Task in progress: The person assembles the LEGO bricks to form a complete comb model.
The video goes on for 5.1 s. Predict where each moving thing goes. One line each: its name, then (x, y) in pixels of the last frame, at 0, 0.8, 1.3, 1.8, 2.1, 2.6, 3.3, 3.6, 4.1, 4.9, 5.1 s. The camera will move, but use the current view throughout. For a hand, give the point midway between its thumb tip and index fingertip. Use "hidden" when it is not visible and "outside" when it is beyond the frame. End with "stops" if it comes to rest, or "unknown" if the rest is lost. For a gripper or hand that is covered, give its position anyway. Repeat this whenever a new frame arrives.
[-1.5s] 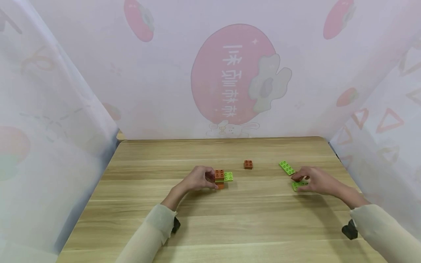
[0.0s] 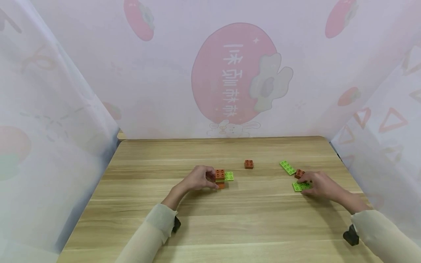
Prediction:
lime green 2x4 LEGO plate: (302, 186) (298, 184) (291, 180) (282, 175) (276, 172) (266, 169) (252, 168) (244, 168) (233, 169) (227, 171) (226, 171)
right hand: (290, 187) (285, 184) (278, 181) (269, 175) (264, 173) (254, 170) (240, 170) (232, 170) (222, 170) (216, 173) (215, 173)

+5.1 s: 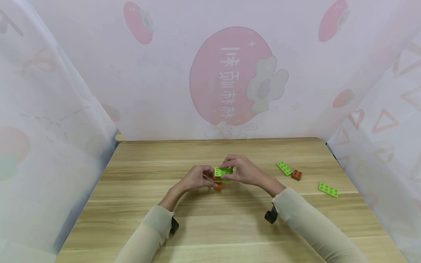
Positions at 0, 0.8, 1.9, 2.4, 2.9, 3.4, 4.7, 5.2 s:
right hand: (212, 173) (211, 174) (211, 174) (216, 170) (228, 165) (235, 163) stops

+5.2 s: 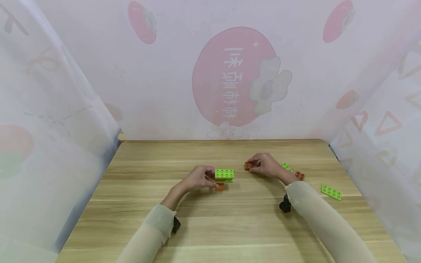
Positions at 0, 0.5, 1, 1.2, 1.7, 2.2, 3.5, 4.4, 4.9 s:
brown 2x2 LEGO brick: (249, 166) (249, 165) (248, 162) (246, 162) (241, 161) (234, 163) (222, 168) stops
right hand: (240, 165) (241, 164) (239, 162) (237, 162) (232, 161) (226, 163) (214, 170) stops

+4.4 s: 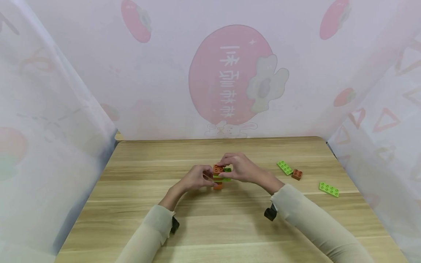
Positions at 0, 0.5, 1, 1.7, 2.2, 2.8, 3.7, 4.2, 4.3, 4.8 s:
right hand: (209, 171) (209, 171) (210, 171) (209, 171) (212, 169) (225, 166) (250, 164) (261, 165) (263, 164) (271, 165)

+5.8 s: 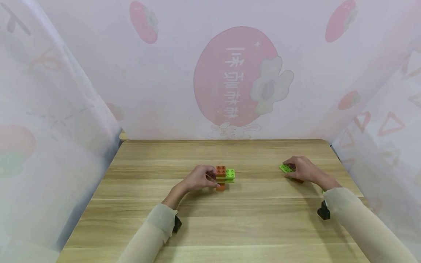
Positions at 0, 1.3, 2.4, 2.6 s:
lime green 2x4 LEGO plate: (287, 169) (281, 169) (262, 166) (258, 165)
right hand: (275, 169) (269, 168) (251, 166) (246, 166)

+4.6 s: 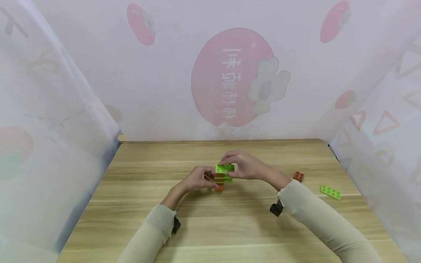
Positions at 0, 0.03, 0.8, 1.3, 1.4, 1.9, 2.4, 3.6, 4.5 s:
right hand: (214, 170) (214, 170) (211, 169) (211, 170) (211, 169) (211, 169) (212, 170) (237, 166) (264, 167)

